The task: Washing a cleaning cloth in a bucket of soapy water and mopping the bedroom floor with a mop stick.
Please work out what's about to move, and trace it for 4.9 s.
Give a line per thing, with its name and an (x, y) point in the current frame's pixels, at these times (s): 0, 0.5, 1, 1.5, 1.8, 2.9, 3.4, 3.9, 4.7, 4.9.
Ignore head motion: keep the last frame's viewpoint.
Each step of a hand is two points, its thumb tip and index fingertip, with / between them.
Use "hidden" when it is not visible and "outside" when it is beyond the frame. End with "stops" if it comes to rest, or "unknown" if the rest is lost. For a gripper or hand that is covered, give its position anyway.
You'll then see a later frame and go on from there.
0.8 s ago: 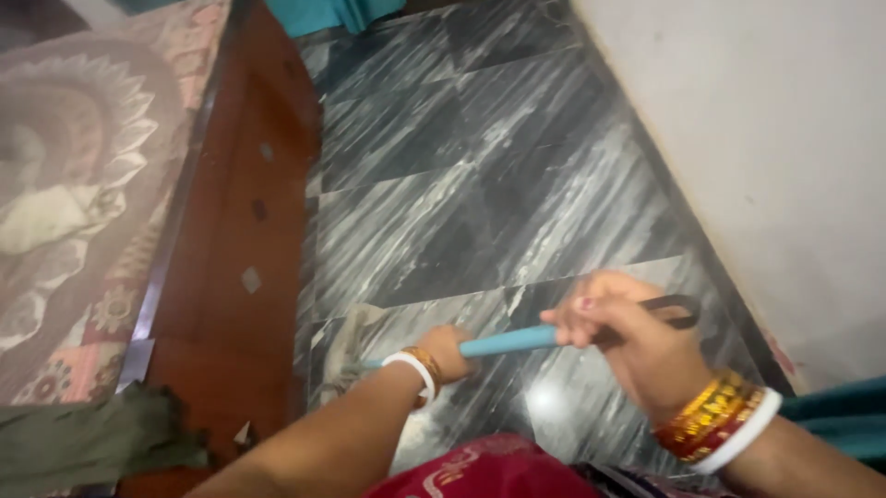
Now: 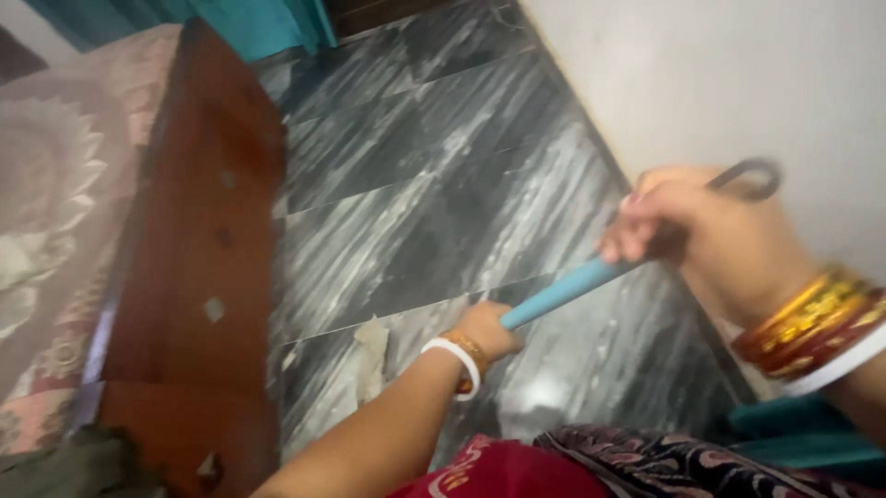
blue-handled mop with cloth: (533, 307) (584, 297) (396, 350) (381, 334) (479, 300) (433, 273) (531, 194) (791, 163) (454, 261) (452, 245)
left hand: (518, 344)/(512, 334) (564, 332)/(559, 327) (407, 377)/(403, 370) (395, 365)/(387, 359) (479, 335)/(471, 333) (434, 322)/(422, 321) (510, 247)/(510, 245) (735, 228)/(725, 224) (441, 305)/(437, 303) (443, 293)/(440, 291)
right hand: (640, 204)/(645, 240) (735, 161)/(745, 191) (445, 277)/(445, 294) (416, 255)/(417, 273) (545, 185)/(550, 207) (472, 167)/(475, 175) (620, 37)/(627, 47) outside (521, 170)/(522, 180) (517, 150)/(519, 156)

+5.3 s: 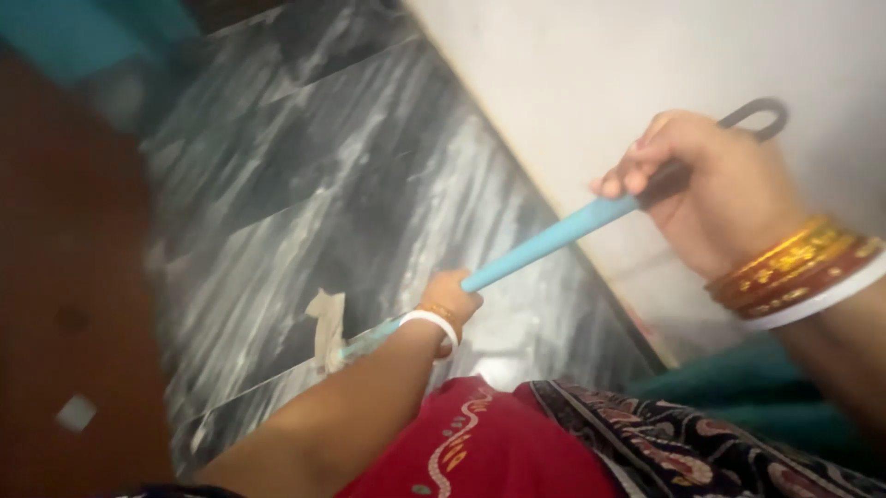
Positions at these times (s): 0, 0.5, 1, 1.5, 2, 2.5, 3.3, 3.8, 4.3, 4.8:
blue-handled mop with cloth: (498, 268) (797, 359) (590, 366) (488, 420) outside outside outside outside outside outside
left hand: (473, 294)/(473, 288) (712, 367)/(706, 352) (556, 373)/(555, 362) (457, 410)/(461, 401) outside/(659, 483) outside outside outside outside outside
right hand: (648, 141)/(649, 164) outside outside (673, 402)/(670, 441) outside unknown

